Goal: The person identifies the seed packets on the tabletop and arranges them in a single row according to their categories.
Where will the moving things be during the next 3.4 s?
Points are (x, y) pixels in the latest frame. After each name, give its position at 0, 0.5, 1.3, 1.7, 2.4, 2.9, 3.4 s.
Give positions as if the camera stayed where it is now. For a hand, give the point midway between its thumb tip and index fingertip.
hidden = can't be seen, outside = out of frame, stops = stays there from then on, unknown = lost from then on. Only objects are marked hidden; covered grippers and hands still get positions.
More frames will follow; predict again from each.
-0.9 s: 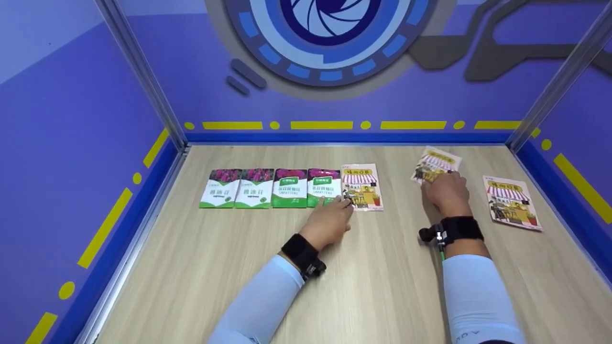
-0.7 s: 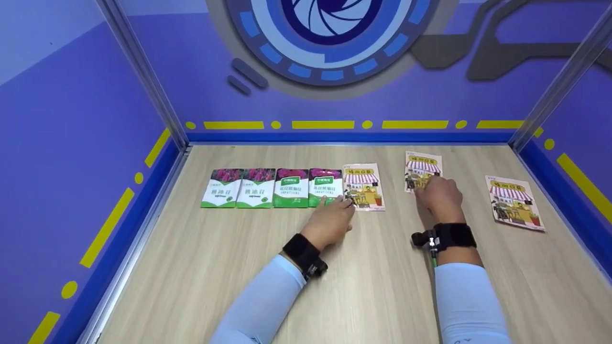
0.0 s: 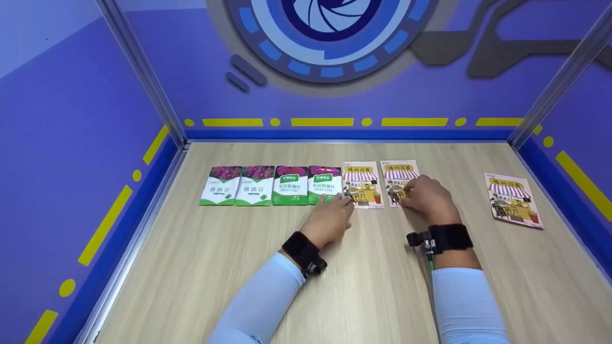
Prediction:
pink seed packet with striped awning picture: (513, 201) (513, 201) (513, 201) (513, 201) (482, 186) (444, 181) (439, 183)
left hand: (355, 218) (357, 219) (375, 229) (390, 239) (385, 242) (375, 236) (357, 214)
right hand: (405, 201) (403, 203) (423, 192) (471, 192) (479, 211) (448, 201) (438, 200)

